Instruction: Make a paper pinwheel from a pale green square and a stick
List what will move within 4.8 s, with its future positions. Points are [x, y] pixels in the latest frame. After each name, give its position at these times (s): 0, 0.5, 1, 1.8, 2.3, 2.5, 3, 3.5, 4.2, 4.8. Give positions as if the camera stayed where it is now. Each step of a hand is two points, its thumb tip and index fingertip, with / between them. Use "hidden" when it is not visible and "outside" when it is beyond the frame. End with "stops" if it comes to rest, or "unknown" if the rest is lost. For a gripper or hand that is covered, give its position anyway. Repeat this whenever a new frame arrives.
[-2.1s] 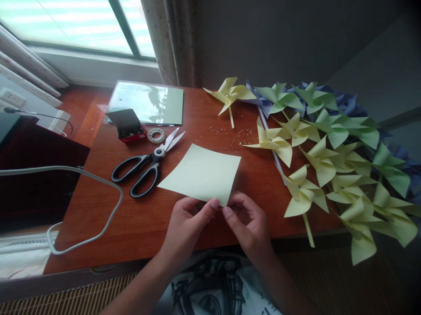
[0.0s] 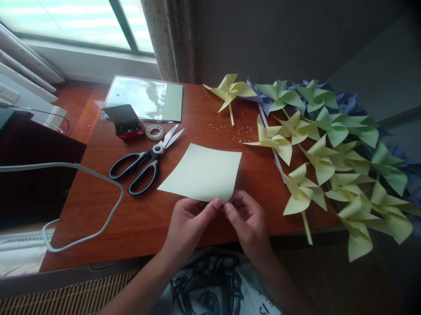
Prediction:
right hand: [225, 202]/[223, 209] [225, 203]/[225, 209] [225, 203]/[226, 211] [226, 202]/[226, 210] [226, 203]/[226, 208] [225, 203]/[225, 205] [228, 199]/[225, 199] [227, 202]/[226, 204] [227, 200]/[228, 207] [229, 202]/[228, 208]

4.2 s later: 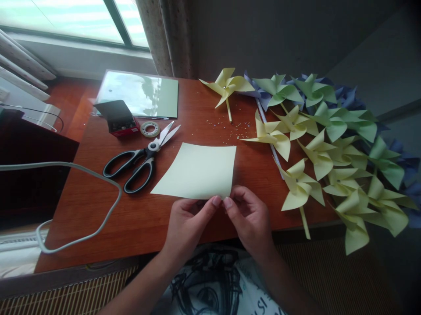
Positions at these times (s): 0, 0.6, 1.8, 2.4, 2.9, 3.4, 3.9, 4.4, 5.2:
pale green paper square: [198, 171] [198, 170] [200, 185] [200, 170] [202, 178] [197, 177] [202, 171] stops
left hand: [221, 199]/[217, 207] [219, 197]/[220, 202] [214, 208]/[222, 202] [221, 198]/[221, 203] [224, 204]/[227, 201] [219, 207]/[221, 202] [221, 197]/[222, 204] [218, 196]/[220, 204] [219, 193]/[220, 203]
right hand: [224, 198]/[226, 204] [226, 199]/[225, 205] [233, 200]/[228, 198] [227, 199]/[227, 202] [227, 196]/[230, 201] [233, 196]/[229, 193] [229, 197]/[230, 196] [227, 197]/[227, 200] [227, 196]/[224, 198]

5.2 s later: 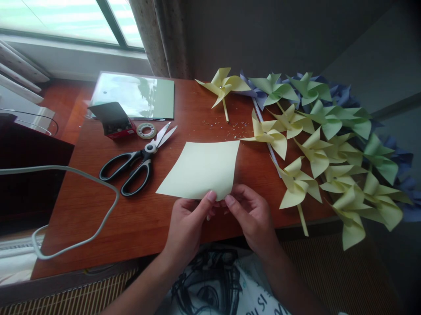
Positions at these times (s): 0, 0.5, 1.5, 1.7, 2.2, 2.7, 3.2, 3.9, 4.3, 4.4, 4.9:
pale green paper square: [201, 171] [200, 171] [177, 169] [181, 170] [180, 172] [187, 170] [188, 171] [187, 165] [189, 163] [186, 163] [184, 164]
left hand: [217, 193]/[218, 203] [217, 194]/[218, 203] [214, 199]/[212, 196] [211, 191]/[207, 190] [218, 196]/[220, 203] [219, 197]/[217, 205] [219, 198]/[222, 208] [222, 197]/[219, 206] [221, 198]/[218, 206] [219, 196]/[218, 203] [219, 196]/[220, 202]

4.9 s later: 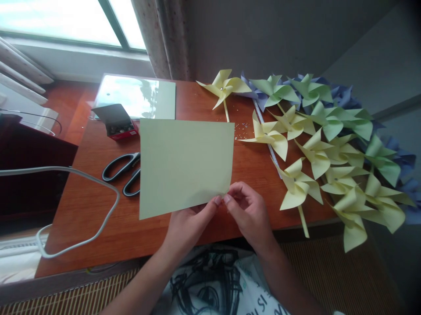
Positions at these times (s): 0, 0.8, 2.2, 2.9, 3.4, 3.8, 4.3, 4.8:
pale green paper square: [185, 165] [186, 163] [185, 166] [185, 164] [187, 173] [190, 181] [198, 175] [200, 173]
left hand: [219, 197]/[221, 202] [220, 199]/[219, 206] [220, 198]/[221, 203] [221, 197]/[221, 201] [218, 199]/[218, 194] [219, 199]/[217, 191] [225, 207]/[221, 198] [221, 203]/[216, 197]

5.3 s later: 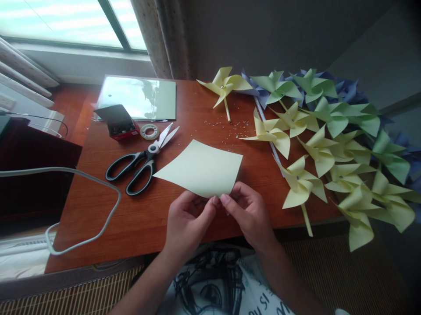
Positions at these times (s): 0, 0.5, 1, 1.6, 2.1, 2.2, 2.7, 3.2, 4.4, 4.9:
left hand: [221, 198]/[217, 198] [218, 201]/[217, 208] [218, 197]/[215, 205] [219, 200]/[217, 205] [218, 198]/[218, 200] [218, 198]/[218, 201] [218, 197]/[218, 202] [214, 195]/[213, 200] [209, 192]/[205, 199] [209, 195]/[205, 202]
right hand: [220, 196]/[221, 200] [220, 198]/[222, 203] [219, 197]/[221, 203] [222, 196]/[221, 197] [219, 196]/[216, 192] [219, 196]/[217, 191] [219, 197]/[215, 192] [216, 196]/[214, 197] [216, 200]/[207, 198] [216, 195]/[210, 196]

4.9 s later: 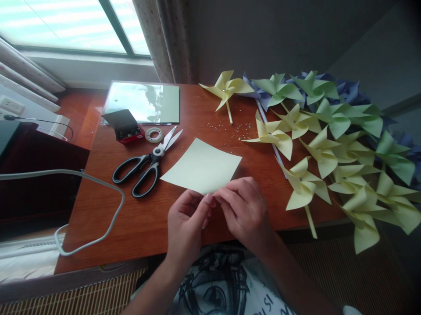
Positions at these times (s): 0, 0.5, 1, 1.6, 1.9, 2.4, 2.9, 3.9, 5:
pale green paper square: [202, 167] [199, 169] [210, 168] [204, 170] [217, 169] [211, 169] [206, 169] [205, 166] [213, 167]
right hand: [221, 197]/[214, 198] [222, 199]/[218, 201] [213, 196]/[213, 198] [216, 196]/[216, 197] [214, 197]/[215, 197] [215, 196]/[214, 198] [215, 197]/[214, 196] [220, 195]/[212, 197] [214, 191]/[214, 194]

